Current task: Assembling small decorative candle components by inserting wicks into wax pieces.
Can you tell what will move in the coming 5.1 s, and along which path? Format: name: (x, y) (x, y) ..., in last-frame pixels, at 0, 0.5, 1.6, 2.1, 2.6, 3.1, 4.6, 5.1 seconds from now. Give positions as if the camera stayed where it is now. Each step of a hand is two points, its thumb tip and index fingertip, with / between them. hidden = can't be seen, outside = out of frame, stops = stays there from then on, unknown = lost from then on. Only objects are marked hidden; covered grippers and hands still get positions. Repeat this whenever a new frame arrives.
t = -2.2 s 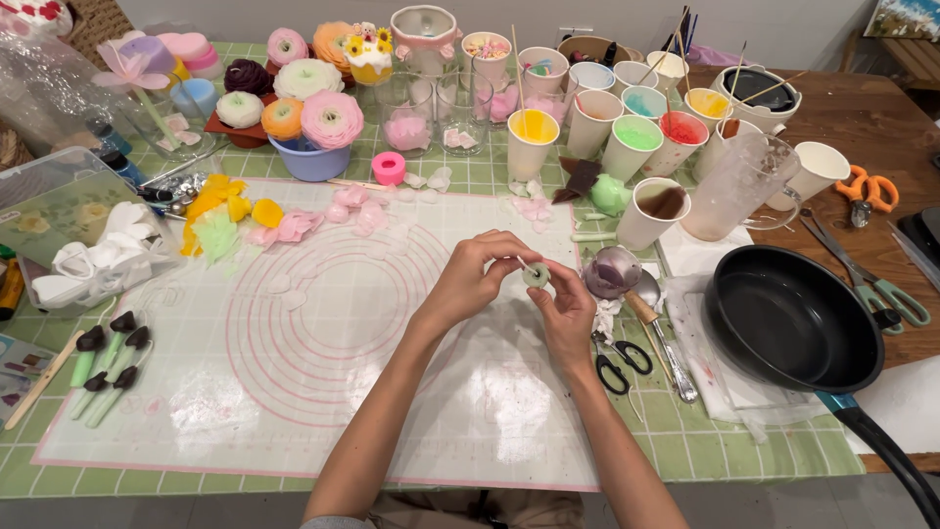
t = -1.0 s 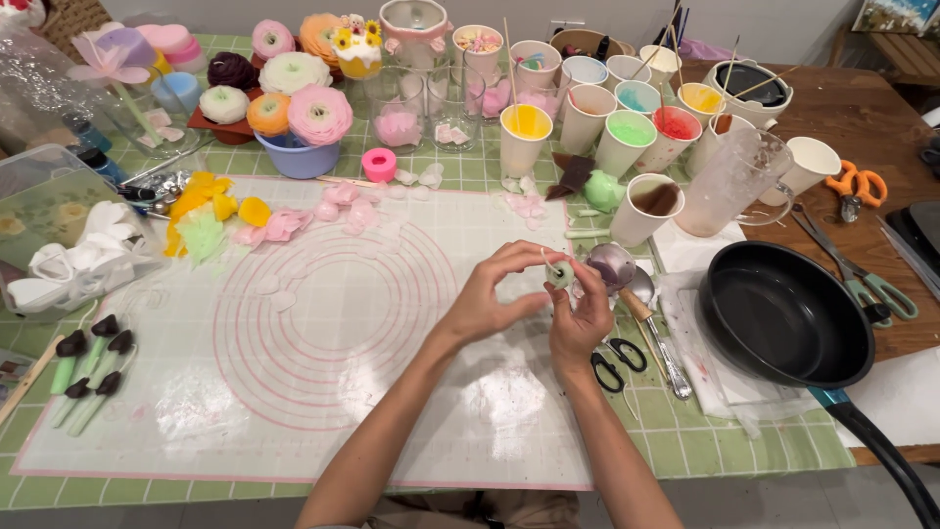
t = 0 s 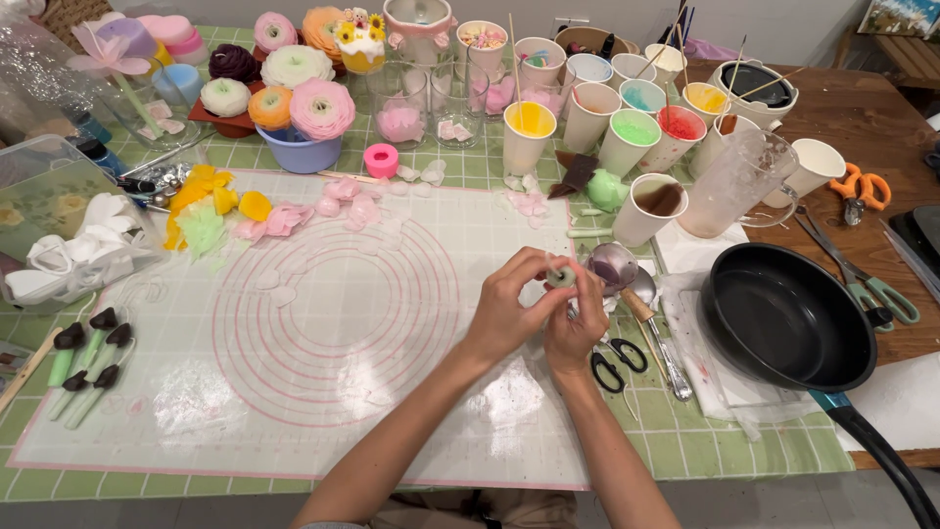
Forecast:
pale green wax flower bud with stem and wick: (560, 276) (573, 262) hidden (537, 261) (535, 260) (543, 259) (525, 278) (538, 274)
left hand: (566, 289)/(559, 261) (482, 184)/(487, 180) (733, 227)/(731, 218) (741, 303)/(746, 293) (756, 297)/(757, 298) (536, 168)/(533, 160) (513, 265)/(520, 262) (533, 293)/(539, 260)
right hand: (557, 281)/(571, 260) (567, 273)/(577, 253) (554, 273)/(542, 273) (539, 274)/(541, 258) (535, 274)/(537, 256) (539, 274)/(550, 247) (517, 291)/(531, 263) (532, 285)/(544, 262)

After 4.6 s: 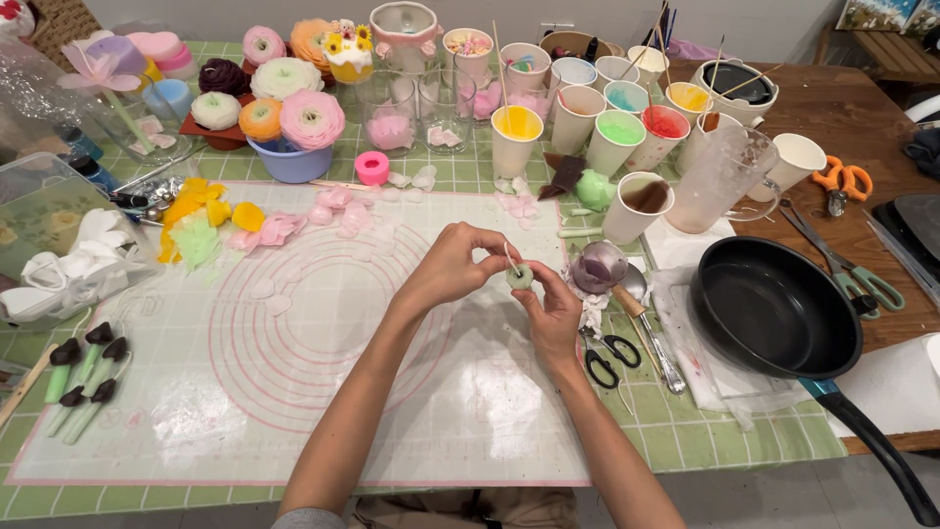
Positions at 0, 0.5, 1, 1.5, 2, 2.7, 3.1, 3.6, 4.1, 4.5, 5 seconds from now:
pale green wax flower bud with stem and wick: (520, 276) (532, 272) (529, 274) (519, 277) (518, 279) (520, 275) (519, 276) (546, 258) (538, 261) (532, 271) (525, 272)
left hand: (507, 264)/(514, 261) (528, 291)/(533, 258) (537, 293)/(531, 261) (528, 279)/(523, 259) (528, 283)/(523, 261) (531, 284)/(519, 255) (529, 284)/(521, 259) (469, 172)/(468, 165) (482, 170)/(477, 170) (495, 176)/(491, 171) (614, 167)/(623, 148)
right hand: (513, 290)/(525, 262) (527, 283)/(538, 260) (530, 282)/(539, 264) (521, 287)/(549, 262) (519, 286)/(531, 263) (517, 284)/(532, 256) (518, 285)/(526, 261) (543, 268)/(535, 254) (526, 272)/(537, 244) (517, 281)/(535, 251) (514, 287)/(529, 256)

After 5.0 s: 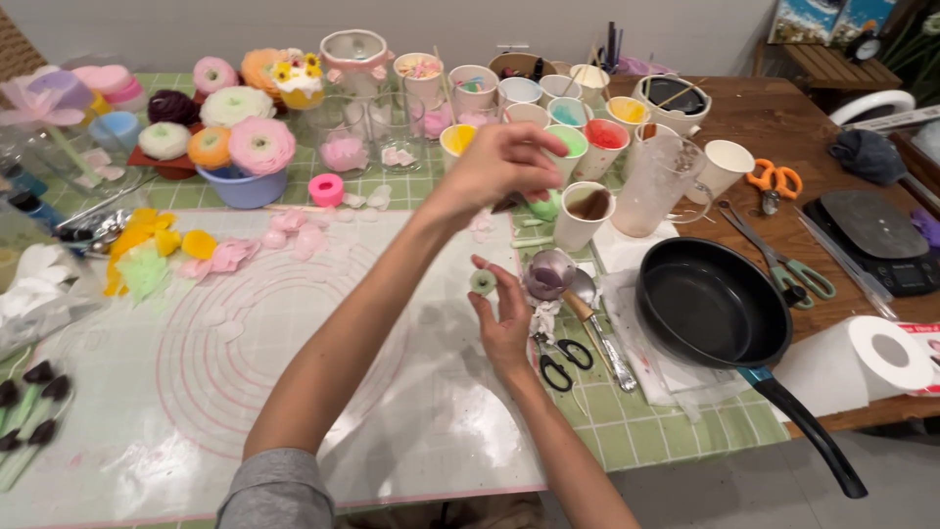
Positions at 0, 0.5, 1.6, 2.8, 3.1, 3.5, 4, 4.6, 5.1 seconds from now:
pale green wax flower bud with stem and wick: (483, 282) (482, 277) (497, 272) (469, 289) (464, 292) (464, 288) (463, 285) (462, 288) (472, 283)
thin pale green wax petal: (538, 195) (700, 268) hidden hidden hidden hidden hidden hidden hidden
left hand: (553, 177)/(561, 159) (688, 250)/(701, 253) (609, 184)/(609, 176) (455, 273)/(465, 269) (452, 279)/(458, 273) (442, 280)/(456, 272) (436, 286)/(454, 269) (438, 285)/(457, 272) (450, 199)/(452, 194)
right hand: (473, 297)/(485, 266) (471, 289)/(484, 263) (490, 286)/(503, 260) (462, 302)/(473, 272) (463, 304)/(470, 276) (462, 302)/(469, 278) (463, 298)/(482, 270) (460, 300)/(468, 277) (462, 298)/(475, 271)

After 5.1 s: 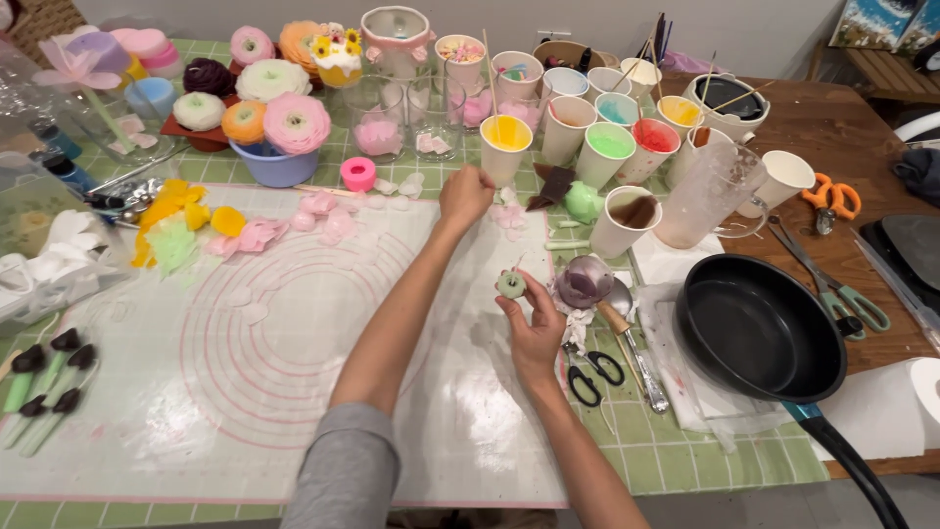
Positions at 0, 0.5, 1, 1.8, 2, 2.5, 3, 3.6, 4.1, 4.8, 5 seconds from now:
thin pale green wax petal: hidden hidden (729, 290) (712, 334) (740, 279) hidden hidden hidden hidden hidden hidden
left hand: (489, 193)/(491, 188) (489, 183)/(485, 182) (714, 278)/(715, 281) (715, 309)/(720, 308) (729, 269)/(731, 265) (493, 230)/(493, 224) (500, 267)/(502, 265) (491, 275)/(500, 270) (485, 282)/(495, 274) stops
right hand: (500, 298)/(515, 272) (507, 291)/(524, 266) (518, 282)/(519, 266) (521, 282)/(521, 265) (520, 285)/(529, 265) (511, 293)/(528, 270) (501, 298)/(522, 275) (496, 299)/(510, 269) (491, 302)/(504, 273) (498, 300)/(519, 269) (499, 300)/(513, 272)

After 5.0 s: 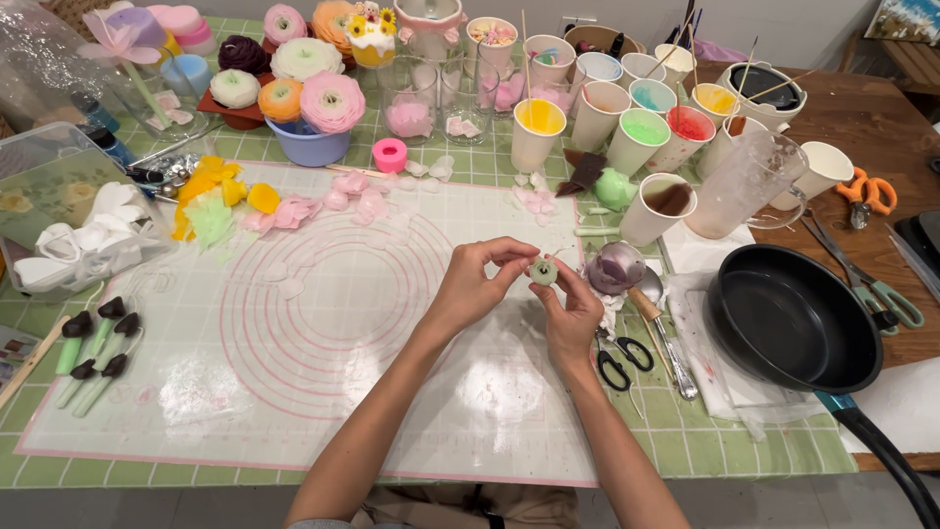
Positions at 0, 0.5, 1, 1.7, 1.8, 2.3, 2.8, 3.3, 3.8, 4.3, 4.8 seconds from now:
pale green wax flower bud with stem and wick: (543, 270) (560, 269) (567, 261) (556, 263) (557, 263) (554, 264) (554, 261) (547, 256) stops
thin pale green wax petal: hidden hidden hidden hidden hidden hidden (528, 165) (598, 210) (676, 260) (766, 317) hidden
left hand: (526, 264)/(534, 254) (546, 282)/(559, 254) (506, 179)/(515, 173) (523, 174)/(519, 171) (517, 172)/(514, 168) (487, 184)/(490, 174) (509, 157)/(531, 151) (758, 265)/(792, 256) (748, 310)/(757, 305) (770, 300)/(786, 294) (746, 299)/(757, 296)
right hand: (536, 284)/(550, 256) (554, 278)/(570, 251) (553, 270)/(570, 251) (540, 274)/(560, 256) (541, 274)/(561, 256) (537, 275)/(557, 259) (538, 271)/(558, 255) (543, 267)/(546, 250) (540, 269)/(539, 251) stops

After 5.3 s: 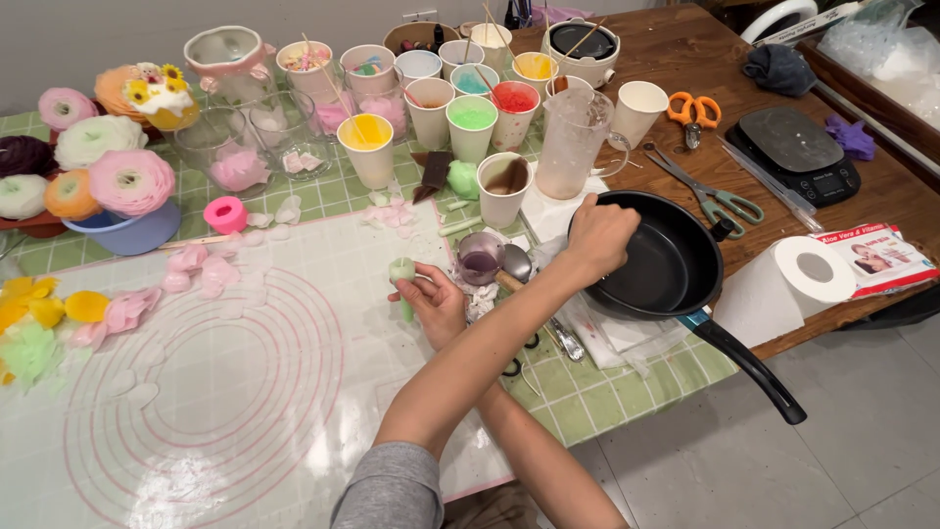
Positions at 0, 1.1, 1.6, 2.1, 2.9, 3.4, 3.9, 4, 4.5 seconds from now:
pale green wax flower bud with stem and wick: (401, 270) (384, 288) (382, 289) (380, 297) (380, 291) (390, 282) stops
left hand: (614, 244)/(622, 238) (368, 270)/(374, 244) (362, 279)/(367, 255) (359, 287)/(361, 258) (352, 283)/(357, 259) (350, 280)/(356, 258) (351, 285)/(356, 264) (352, 286)/(357, 266) (399, 304)/(376, 266)
right hand: (401, 285)/(403, 265) (384, 304)/(400, 257) (386, 303)/(388, 268) (383, 310)/(382, 277) (380, 305)/(389, 269) (385, 299)/(404, 265) (389, 298)/(407, 278) (387, 297)/(408, 278) (393, 296)/(401, 262)

